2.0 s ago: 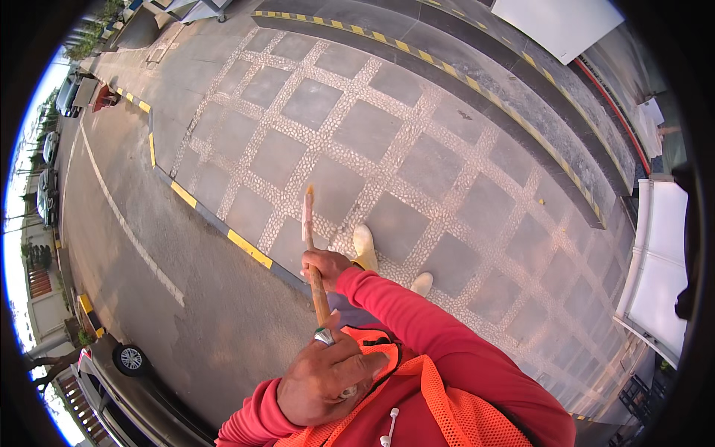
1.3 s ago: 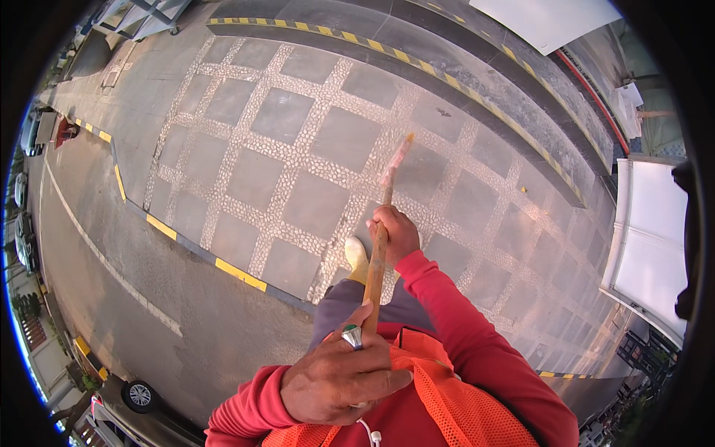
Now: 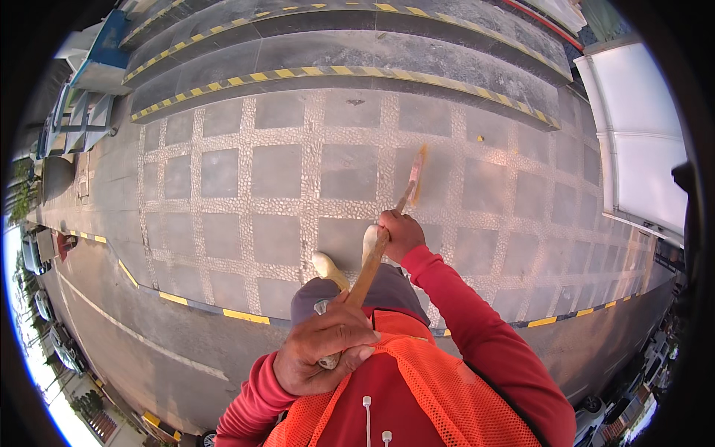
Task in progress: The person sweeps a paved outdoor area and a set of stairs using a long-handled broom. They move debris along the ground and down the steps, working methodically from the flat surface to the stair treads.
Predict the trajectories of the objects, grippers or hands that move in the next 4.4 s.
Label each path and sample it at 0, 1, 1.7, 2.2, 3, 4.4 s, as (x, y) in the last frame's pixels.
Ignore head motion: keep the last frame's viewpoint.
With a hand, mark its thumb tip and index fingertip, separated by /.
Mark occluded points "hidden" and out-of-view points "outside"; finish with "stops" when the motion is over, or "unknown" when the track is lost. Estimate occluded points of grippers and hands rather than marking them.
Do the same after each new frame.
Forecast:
wooden-handled broom with pink head: (400, 207) (237, 174) (283, 141) (214, 110) (268, 66) (168, 29)
left hand: (374, 351)/(382, 339) (211, 242)/(208, 225) (222, 216)/(219, 205) (228, 153)/(224, 147) (241, 56)/(228, 66) (119, 10)/(110, 27)
right hand: (379, 231)/(385, 228) (254, 207)/(257, 203) (304, 167)/(310, 165) (224, 146)/(228, 141) (271, 122)/(271, 116) (184, 62)/(184, 62)

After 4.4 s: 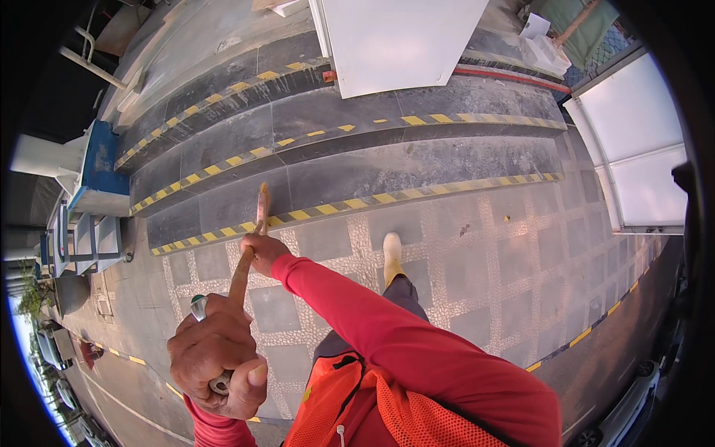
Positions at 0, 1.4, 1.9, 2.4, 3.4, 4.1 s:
wooden-handled broom with pink head: (250, 248) (321, 107) (256, 113) (394, 125) (353, 146) (472, 137)
right hand: (249, 248)/(249, 247) (288, 167)/(296, 156) (260, 148)/(266, 143) (392, 133)/(398, 130) (386, 200)/(398, 199) (451, 150)/(459, 149)

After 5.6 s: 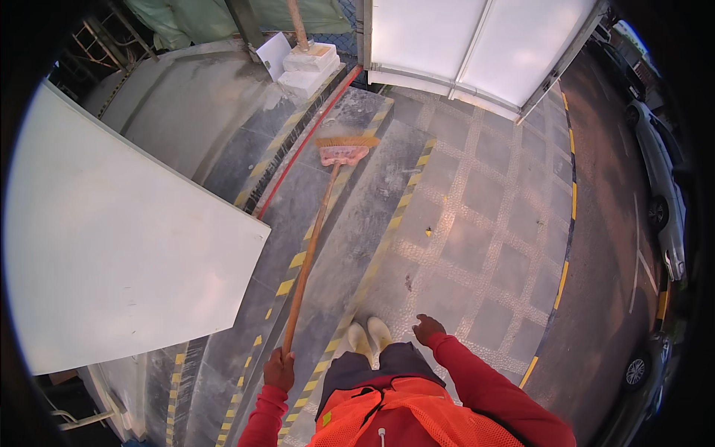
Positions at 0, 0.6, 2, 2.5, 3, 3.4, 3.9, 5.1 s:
wooden-handled broom with pink head: (314, 237) (303, 234) (297, 243) (339, 196) (346, 136) (341, 190) (351, 183) (286, 282)
left hand: (291, 353)/(283, 350) (283, 351)/(276, 346) (248, 377)/(239, 377) (295, 333)/(289, 330) (319, 202)/(314, 206) (315, 319)/(306, 313) (322, 296)/(314, 290) outside/(316, 446)
right hand: (413, 328)/(419, 316) (376, 322)/(379, 308) (435, 292)/(440, 286) (369, 249)/(367, 240) (438, 271)/(442, 265) (435, 293)/(438, 285) (358, 212)/(349, 181) (294, 328)/(290, 326)

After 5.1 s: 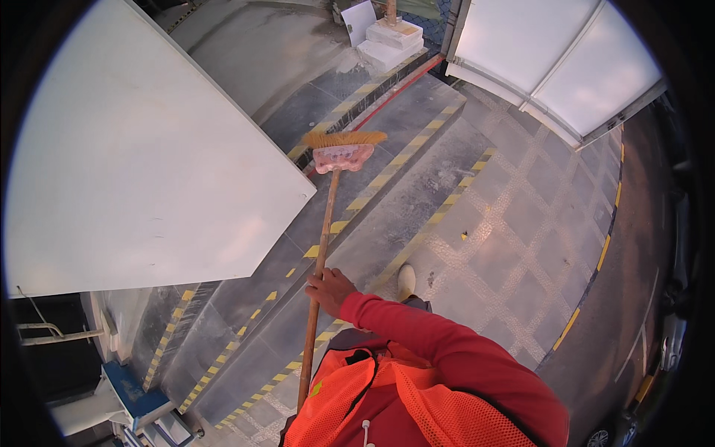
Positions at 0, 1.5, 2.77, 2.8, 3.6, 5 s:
wooden-handled broom with pink head: (323, 248) (251, 366) (373, 336) (366, 343) (335, 378) (330, 315)
left hand: (305, 420)/(302, 416) outside outside outside outside outside
right hand: (319, 296)/(316, 292) (261, 372)/(255, 363) (350, 326)/(352, 319) (343, 334)/(345, 327) (329, 363)/(325, 358) (318, 352)/(311, 347)

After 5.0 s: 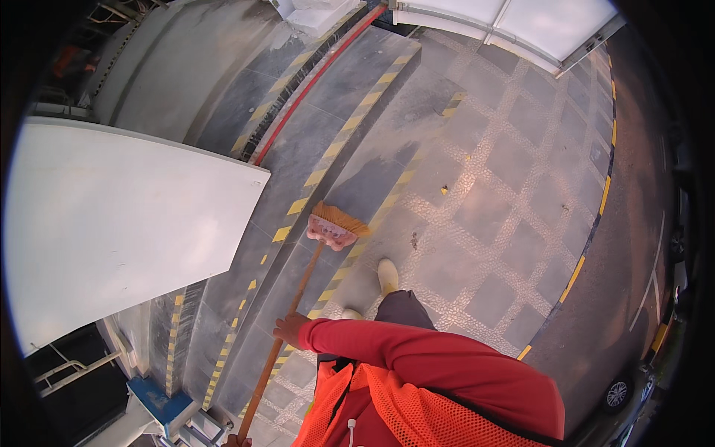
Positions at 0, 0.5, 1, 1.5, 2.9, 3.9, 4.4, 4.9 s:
wooden-handled broom with pink head: (296, 299) (350, 219) (321, 255) (397, 134) (360, 188) (434, 206) (479, 133) (451, 164)
left hand: (250, 440)/(238, 442) (309, 319)/(296, 324) (269, 370)/(260, 378) (358, 197)/(350, 213) (278, 308)/(266, 320) (387, 327)/(384, 322) (294, 342)/(292, 340) (305, 326)/(293, 315)
right hand: (288, 338)/(282, 333) (350, 313)/(353, 300) (457, 343)/(466, 340) (444, 328)/(448, 322) (442, 368)/(447, 367) (403, 269)/(413, 255) (467, 159)/(468, 157) (443, 199)/(446, 193)

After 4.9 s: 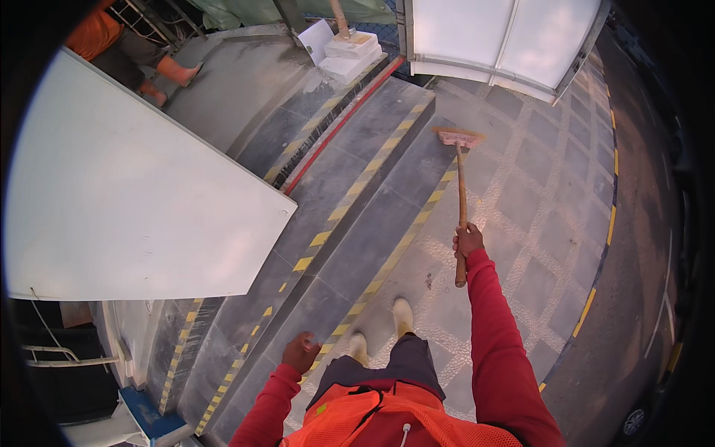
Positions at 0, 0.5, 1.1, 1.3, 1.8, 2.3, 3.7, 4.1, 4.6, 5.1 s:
wooden-handled broom with pink head: (463, 196) (443, 323) (410, 379) (425, 369) (349, 424) (368, 414) (404, 365) (396, 398) (443, 347) (424, 441)
left hand: (320, 347)/(310, 336) (298, 366)/(294, 351) (271, 366)/(270, 355) (274, 374)/(277, 360) (237, 414)/(234, 404) (233, 371)/(233, 360) (256, 399)/(254, 389) (256, 417)/(252, 410) (327, 385)/(327, 373) (321, 378)/(316, 366)
right hand: (456, 227)/(458, 223) (423, 409)/(434, 401) (382, 433)/(388, 431) (399, 419)/(405, 417) outside outside (382, 406)/(391, 401) outside (425, 399)/(436, 388) outside

